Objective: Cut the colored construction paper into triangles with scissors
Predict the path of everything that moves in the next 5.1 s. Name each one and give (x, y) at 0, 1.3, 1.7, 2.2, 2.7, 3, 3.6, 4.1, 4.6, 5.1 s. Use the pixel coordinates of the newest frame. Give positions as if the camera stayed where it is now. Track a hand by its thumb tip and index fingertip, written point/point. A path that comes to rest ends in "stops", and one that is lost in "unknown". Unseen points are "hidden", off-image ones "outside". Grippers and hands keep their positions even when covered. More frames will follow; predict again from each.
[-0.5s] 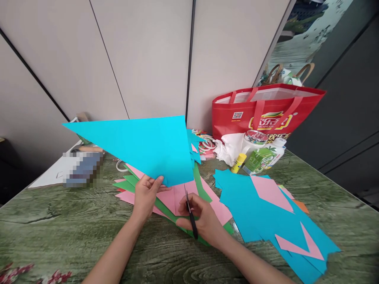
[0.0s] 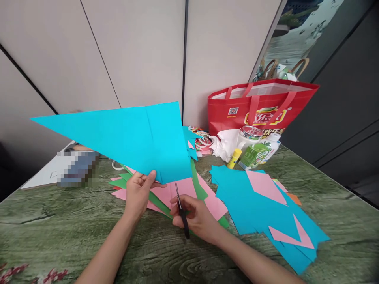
large turquoise construction paper sheet: (139, 140) (152, 149) (162, 152) (164, 150) (164, 151) (163, 150) (161, 158) (158, 165) (152, 168) (154, 165)
black-handled scissors: (182, 211) (182, 214) (182, 214) (182, 212) (181, 210) (181, 211) (202, 201) (206, 196) (207, 194) (211, 190)
left hand: (157, 173)/(154, 174) (165, 175)/(163, 173) (169, 178)/(166, 180) (175, 185)/(171, 185) (175, 186)/(168, 186) (176, 187)/(169, 187) (183, 191)/(179, 203) (180, 187)/(182, 183) (179, 186)/(181, 186) (176, 179)/(178, 180)
right hand: (171, 221)/(171, 205) (173, 230)/(173, 210) (178, 223)/(172, 209) (178, 219)/(172, 210) (173, 217)/(171, 212) (174, 217)/(171, 211) (184, 201)/(194, 194) (189, 196)/(199, 181) (190, 193)/(199, 184) (196, 188)/(207, 177)

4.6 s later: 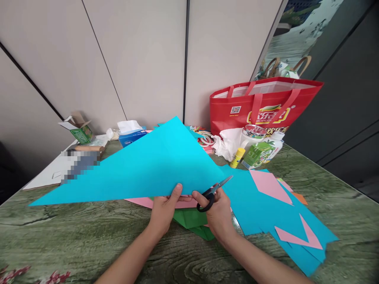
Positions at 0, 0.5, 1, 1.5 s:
large turquoise construction paper sheet: (155, 167) (157, 164) (162, 154) (175, 150)
black-handled scissors: (211, 193) (215, 189) (215, 189) (189, 207)
left hand: (183, 186)/(184, 185) (180, 178)/(181, 179) (172, 177)/(163, 190) (172, 157)/(173, 158)
right hand: (194, 192)/(203, 184) (200, 187)/(211, 176) (200, 187)/(205, 179) (176, 222)/(177, 202)

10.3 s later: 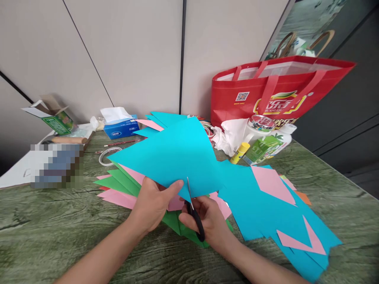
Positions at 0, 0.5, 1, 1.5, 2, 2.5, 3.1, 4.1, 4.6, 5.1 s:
large turquoise construction paper sheet: (175, 156) (174, 156) (171, 151) (165, 150) (163, 149) (164, 149) (155, 138) (172, 156) stops
black-handled scissors: (193, 211) (194, 210) (194, 209) (196, 209) (196, 208) (197, 209) (190, 211) (198, 206) stops
left hand: (186, 180)/(182, 183) (186, 181)/(180, 187) (178, 170)/(171, 149) (176, 171)/(174, 151) (178, 171)/(171, 149) (179, 171)/(173, 152) (165, 164)/(162, 154) (182, 176)/(176, 154) (183, 176)/(178, 158) (182, 176)/(173, 155)
right hand: (178, 218)/(189, 212) (176, 220)/(193, 217) (178, 216)/(187, 213) (179, 219)/(186, 212) (179, 216)/(188, 214) (178, 214)/(193, 221) (179, 228)/(175, 194) (179, 220)/(181, 200) (179, 220)/(186, 203) (178, 217)/(186, 205)

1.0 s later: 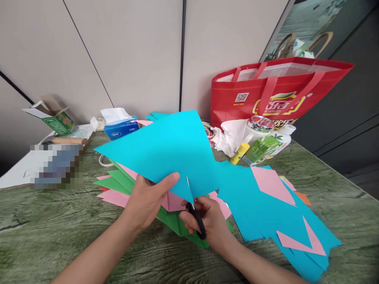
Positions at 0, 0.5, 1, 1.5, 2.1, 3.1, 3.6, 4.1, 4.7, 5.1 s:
large turquoise construction paper sheet: (170, 151) (164, 150) (163, 150) (163, 150) (155, 139) (171, 156) (173, 158) (173, 158) (177, 156) (159, 150)
black-handled scissors: (194, 210) (195, 210) (195, 208) (197, 210) (189, 212) (197, 207) (198, 206) stops
left hand: (177, 170)/(171, 150) (176, 172)/(173, 152) (177, 172)/(171, 150) (178, 172)/(173, 153) (164, 164)/(162, 155) (182, 177)/(176, 154) (182, 177)/(177, 158) (181, 177)/(172, 155) (180, 174)/(171, 154) (174, 170)/(163, 147)
right hand: (178, 217)/(186, 214) (178, 219)/(185, 213) (178, 217)/(187, 215) (177, 214)/(192, 222) (179, 228)/(174, 195) (179, 220)/(181, 200) (178, 220)/(185, 204) (177, 218)/(186, 206) (181, 216)/(186, 207) (182, 217)/(186, 205)

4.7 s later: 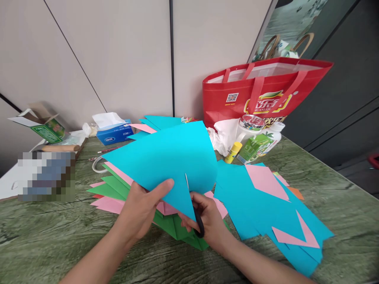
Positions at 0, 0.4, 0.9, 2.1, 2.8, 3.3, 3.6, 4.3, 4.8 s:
large turquoise construction paper sheet: (169, 159) (151, 154) (157, 157) (157, 158) (164, 164) (164, 163) (164, 163) (157, 161) (160, 165)
black-handled scissors: (194, 207) (194, 207) (194, 201) (194, 199) (193, 189) (194, 186) (194, 187) (194, 185) (197, 180)
left hand: (172, 178)/(164, 157) (167, 174)/(156, 151) (168, 175)/(157, 154) (168, 176)/(158, 155) (171, 180)/(157, 157) (172, 179)/(157, 157) (173, 178)/(157, 157) (166, 175)/(151, 151) (170, 178)/(160, 157)
right hand: (176, 220)/(181, 211) (176, 222)/(181, 208) (178, 216)/(180, 202) (180, 211)/(183, 210) (179, 210)/(181, 194) (182, 209)/(182, 196) (183, 206)/(182, 196) (183, 207)/(181, 196) (184, 202)/(184, 189)

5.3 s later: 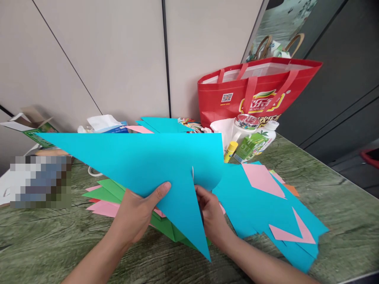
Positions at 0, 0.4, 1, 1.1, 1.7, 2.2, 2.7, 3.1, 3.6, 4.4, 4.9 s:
large turquoise construction paper sheet: (157, 167) (157, 167) (154, 169) (154, 170) (160, 173) (161, 173) (168, 175) (167, 177) (169, 179) (170, 179) (173, 184)
black-handled scissors: (194, 180) (194, 180) (195, 177) (196, 176) (199, 176) (198, 176) (198, 175) (200, 173) (202, 173) (202, 171) (205, 170)
left hand: (166, 181)/(156, 159) (167, 181)/(153, 158) (156, 175)/(142, 151) (159, 176)/(144, 154) (162, 178)/(148, 156) (162, 178)/(149, 155) (158, 174)/(146, 150) (158, 174)/(145, 151) (159, 176)/(148, 153) (158, 178)/(145, 153) (162, 181)/(148, 158)
right hand: (182, 203)/(181, 194) (185, 198)/(181, 194) (179, 208)/(181, 194) (180, 205)/(181, 189) (187, 197)/(185, 187) (188, 195)/(186, 192) (185, 197)/(184, 191) (184, 197)/(184, 184) (186, 195)/(187, 183) (188, 192)/(188, 189) (188, 191)/(190, 178)

